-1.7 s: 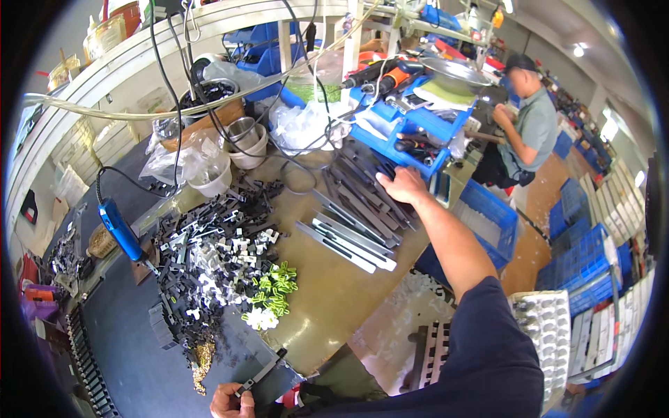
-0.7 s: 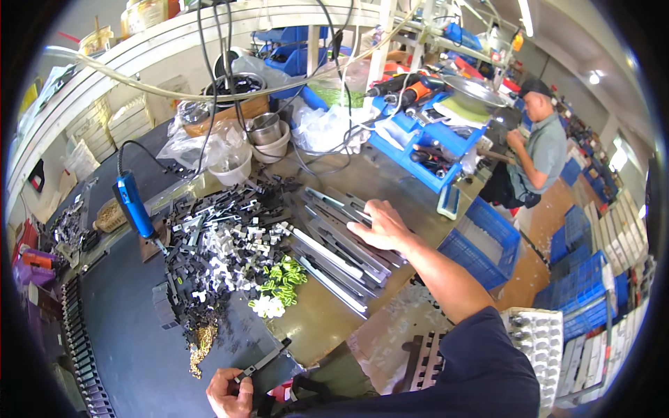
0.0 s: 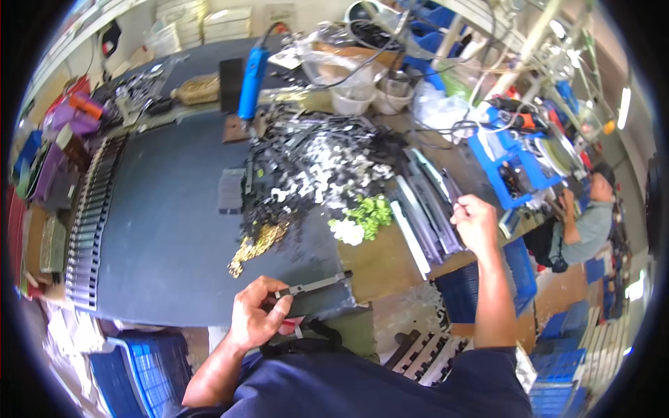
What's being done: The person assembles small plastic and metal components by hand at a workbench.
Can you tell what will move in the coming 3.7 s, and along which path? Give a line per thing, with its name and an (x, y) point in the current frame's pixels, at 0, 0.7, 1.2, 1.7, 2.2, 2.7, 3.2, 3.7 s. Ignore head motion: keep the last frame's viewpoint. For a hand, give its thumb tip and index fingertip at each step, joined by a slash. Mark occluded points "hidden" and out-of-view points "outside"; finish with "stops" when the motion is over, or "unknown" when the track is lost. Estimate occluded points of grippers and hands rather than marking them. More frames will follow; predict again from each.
silver metal strip assembly with black end: (308, 287) (261, 298) (267, 304) (276, 306) stops
dark metal channel cover: (452, 191) (345, 264) (342, 288) (353, 290) (327, 295) stops
left hand: (287, 299)/(283, 291) (239, 311)/(236, 302) (247, 315)/(244, 306) (256, 314)/(253, 306) stops
right hand: (456, 207)/(454, 204) (343, 275)/(332, 244) (335, 297)/(333, 282) (311, 304)/(313, 298) (343, 247)/(343, 235) (357, 243)/(354, 238) (354, 260)/(352, 257) (349, 263)/(344, 261)

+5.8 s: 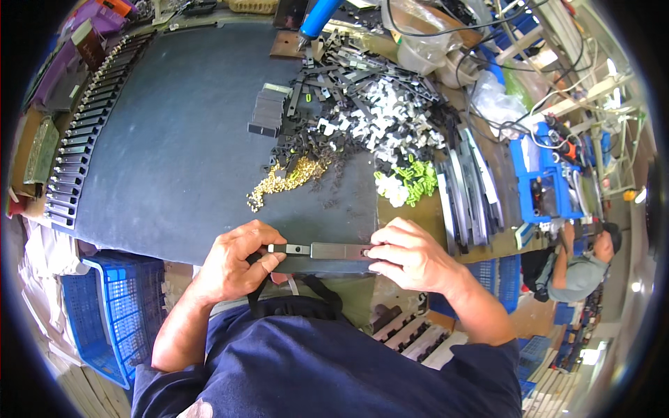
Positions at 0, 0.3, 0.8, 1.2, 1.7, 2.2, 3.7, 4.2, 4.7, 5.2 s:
silver metal strip assembly with black end: (298, 250) (289, 248) (287, 235) (292, 241) (296, 234) (286, 216) (300, 310) (271, 296) (290, 275) (310, 261)
dark metal channel cover: (353, 252) (343, 252) (330, 244) (328, 246) (329, 238) (315, 228) (365, 267) (312, 287) (298, 268) (310, 267)
left hand: (278, 256)/(280, 241) (277, 254)/(278, 241) (292, 245)/(290, 236) (304, 243)/(303, 237) (302, 215)/(301, 214) (304, 228)/(290, 167) (304, 300)/(319, 275) (254, 265)/(256, 233) (269, 256)/(267, 233) (285, 266)/(292, 245)
right hand: (375, 264)/(376, 256) (363, 263)/(372, 259) (350, 256)/(351, 246) (354, 259)/(354, 248) (365, 256)/(369, 249) (359, 232)/(364, 245) (327, 283)/(326, 295) (300, 286)/(303, 283) (337, 277)/(340, 256) (340, 268)/(338, 247)

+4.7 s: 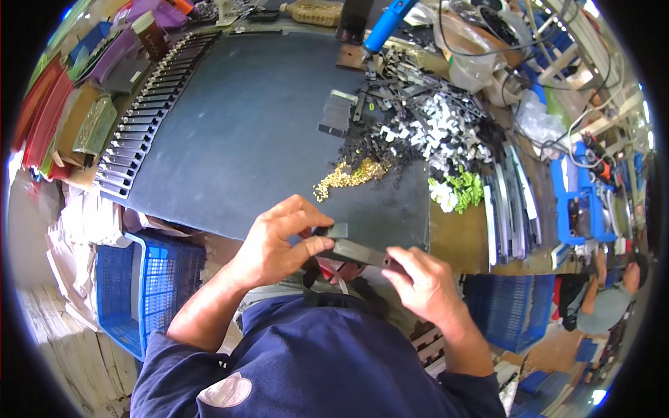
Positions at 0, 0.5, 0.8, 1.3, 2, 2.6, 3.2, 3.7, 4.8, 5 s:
silver metal strip assembly with black end: (353, 251) (367, 246) (370, 249) (357, 248) (230, 168) (258, 59) (259, 37) (255, 34) stops
dark metal channel cover: (361, 246) (367, 252) (370, 254) (358, 253) (233, 172) (261, 60) (261, 38) (257, 35) stops
small silver metal bracket: hidden hidden hidden hidden hidden hidden hidden hidden (386, 128) (375, 119)
left hand: (327, 242)/(328, 221) (339, 256)/(349, 236) (346, 262)/(357, 244) (333, 273)/(339, 236) (214, 173)/(218, 161) (241, 68)/(250, 56) (244, 45)/(237, 34) (328, 76)/(328, 68) (385, 131)/(384, 121) (374, 124)/(372, 113)
right hand: (385, 272)/(391, 251) (388, 264)/(390, 243) (390, 267)/(390, 246) (377, 263)/(379, 239) (384, 236)/(387, 218) (389, 245)/(389, 239) (384, 250)/(386, 243) (375, 245)/(377, 237) (370, 239)/(372, 233) (381, 229)/(382, 222)

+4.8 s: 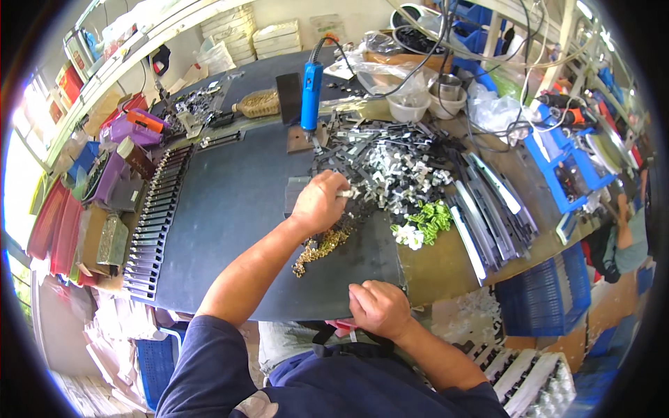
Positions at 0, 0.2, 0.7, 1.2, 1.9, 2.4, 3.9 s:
small silver metal bracket: (346, 193) (332, 191) (324, 211) (343, 296) (352, 303) (348, 304) (359, 301)
small black plastic insert: hidden hidden hidden hidden (370, 295) (351, 303) (359, 301)
left hand: (346, 197)/(342, 188) (332, 195)/(327, 186) (326, 218)/(322, 206) (341, 303)/(341, 290) (348, 307)/(348, 297) (348, 309)/(346, 299) (355, 307)/(355, 296)
right hand: (356, 294)/(355, 289) (361, 283)/(360, 278) (372, 221)/(374, 215) (372, 213)/(375, 213) (377, 298)/(375, 293) (362, 304)/(358, 301) (390, 255)/(392, 255)

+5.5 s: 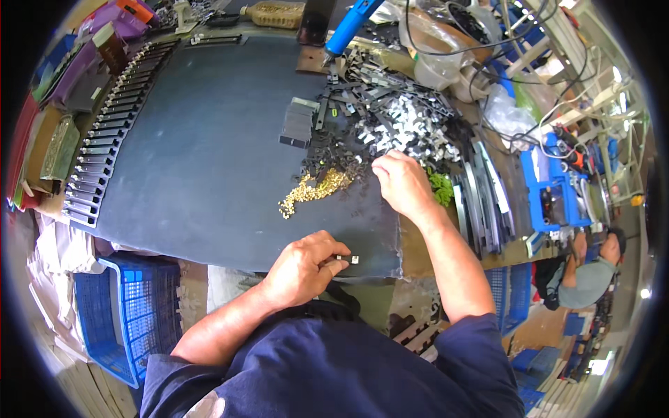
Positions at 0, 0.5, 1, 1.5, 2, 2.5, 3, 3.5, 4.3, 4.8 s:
small silver metal bracket: (348, 259) (349, 258) (344, 259) (345, 260) (308, 246) (307, 248) (313, 247) (328, 253) (338, 255) (339, 258)
small black plastic insert: (347, 259) (349, 258) (346, 259) (346, 260) (306, 246) (307, 248) (312, 247) hidden hidden hidden
left hand: (342, 262)/(344, 251) (344, 261)/(346, 250) (341, 264)/(345, 252) (341, 266)/(345, 253) (302, 254)/(302, 243) (303, 255)/(302, 243) (307, 254)/(307, 242) (328, 253)/(334, 247) (338, 264)/(340, 253) (331, 270)/(336, 258)
right hand: (377, 167)/(376, 167) (381, 186)/(382, 184) (356, 263)/(358, 257) (353, 267)/(357, 255) (340, 218)/(344, 218) (328, 198)/(334, 198) (341, 227)/(342, 226) (342, 252)/(342, 250) (353, 251)/(356, 248) (344, 262)/(344, 254)

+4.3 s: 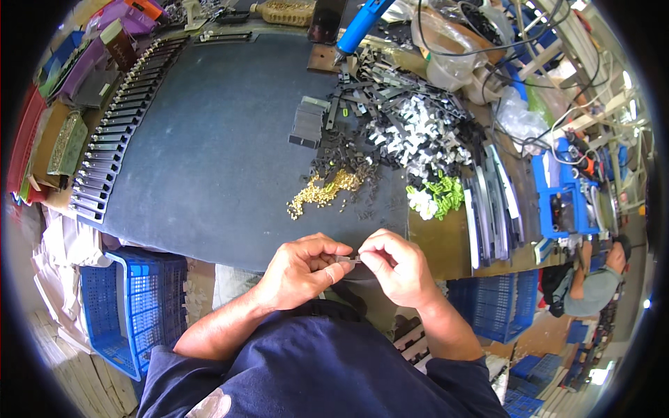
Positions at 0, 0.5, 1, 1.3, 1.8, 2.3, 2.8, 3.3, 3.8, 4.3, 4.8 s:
small silver metal bracket: (346, 258) (348, 261) (353, 255) (363, 257) (366, 261) (367, 263) (354, 241) (350, 242) (349, 247) (347, 254) (348, 254)
flat gray metal strip with hole: hidden hidden hidden hidden hidden (431, 57) (384, 243) (368, 248) (364, 252) (361, 254) (381, 256)
left hand: (346, 267)/(349, 256) (339, 272)/(344, 261) (337, 275)/(353, 258) (351, 264)/(360, 244) (357, 270)/(361, 257) (361, 269)/(365, 256) (352, 246)/(354, 237) (350, 247)/(353, 239) (350, 252)/(353, 241) (348, 260)/(352, 247) (351, 262)/(354, 249)
right hand: (362, 254)/(365, 252) (353, 265)/(353, 258) (362, 267)/(363, 263) (385, 248)/(397, 246) (409, 112)/(414, 100) (426, 70)/(427, 67) (382, 252)/(382, 234) (367, 256)/(368, 233) (366, 257)/(364, 239) (362, 258)/(366, 252) (427, 184)/(444, 195)

